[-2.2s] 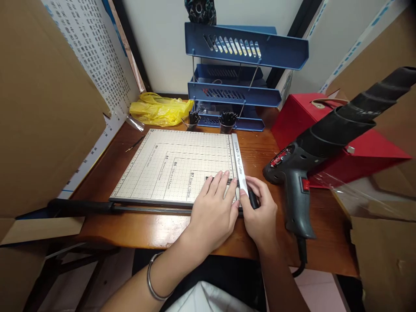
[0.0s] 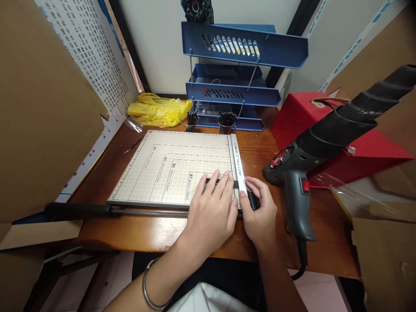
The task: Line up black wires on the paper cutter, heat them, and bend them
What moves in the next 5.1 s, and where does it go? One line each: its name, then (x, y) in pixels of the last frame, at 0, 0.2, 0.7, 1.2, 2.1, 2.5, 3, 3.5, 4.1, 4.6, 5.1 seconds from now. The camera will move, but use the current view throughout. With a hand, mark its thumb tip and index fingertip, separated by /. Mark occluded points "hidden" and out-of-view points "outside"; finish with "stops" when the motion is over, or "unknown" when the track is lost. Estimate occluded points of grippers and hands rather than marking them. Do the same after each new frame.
right hand: (241, 191)/(246, 179) (240, 192)/(246, 178) (236, 189)/(235, 174) (237, 184)/(237, 175) (238, 178)/(239, 174) (238, 179)/(239, 173) (250, 173)/(243, 169) (241, 183)/(234, 175) (240, 183)/(239, 177) (242, 187)/(240, 176) (238, 189)/(241, 175)

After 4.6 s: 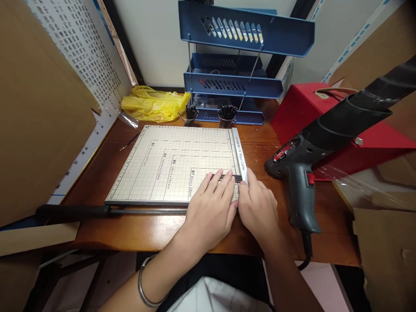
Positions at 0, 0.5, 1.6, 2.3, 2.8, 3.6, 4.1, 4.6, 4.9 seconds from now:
left hand: (237, 200)/(235, 178) (235, 201)/(237, 179) (235, 193)/(237, 174) (235, 195)/(236, 172) (210, 193)/(205, 171) (211, 178)/(214, 178) (211, 179)/(213, 179) (217, 197)/(211, 176) (218, 198)/(212, 176)
right hand: (245, 182)/(243, 171) (241, 184)/(244, 170) (242, 183)/(242, 170) (244, 184)/(243, 170) (237, 175)/(249, 163) (228, 177)/(225, 175) (224, 173)/(233, 161) stops

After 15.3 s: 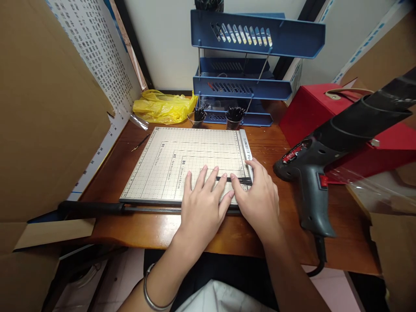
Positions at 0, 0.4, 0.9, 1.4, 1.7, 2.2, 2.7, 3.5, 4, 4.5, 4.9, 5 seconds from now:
left hand: (230, 191)/(226, 174) (228, 188)/(227, 175) (232, 194)/(227, 174) (233, 195)/(226, 173) (235, 197)/(231, 175) (246, 207)/(237, 177) (251, 211)/(239, 178) stops
right hand: (235, 175)/(245, 162) (235, 175)/(244, 162) (241, 176)/(244, 163) (244, 176)/(245, 162) (244, 176)/(245, 162) (263, 174)/(259, 161) (249, 186)/(242, 179) (249, 185)/(244, 179) (249, 177)/(250, 173) (252, 185)/(247, 171) (249, 183)/(244, 179) (248, 182)/(244, 179)

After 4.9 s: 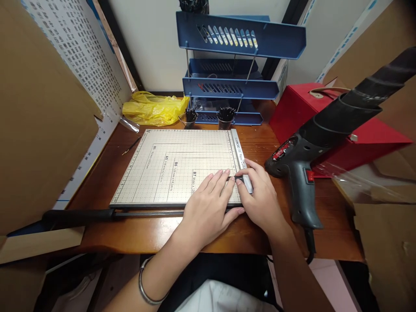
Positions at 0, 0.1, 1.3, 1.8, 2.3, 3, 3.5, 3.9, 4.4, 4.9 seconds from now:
left hand: (245, 210)/(234, 178) (246, 208)/(234, 178) (245, 210)/(234, 179) (245, 211)/(235, 182) (245, 213)/(235, 181) (247, 213)/(236, 179) (248, 214)/(237, 179) (251, 217)/(237, 179) (253, 214)/(239, 179) (251, 213)/(236, 174)
right hand: (240, 181)/(236, 177) (240, 180)/(236, 178) (241, 178)/(237, 178) (241, 178)/(237, 178) (241, 179)/(237, 178) (242, 184)/(237, 172) (241, 180)/(239, 169) (253, 178)/(246, 166) (256, 180)/(248, 172) (256, 184)/(247, 175)

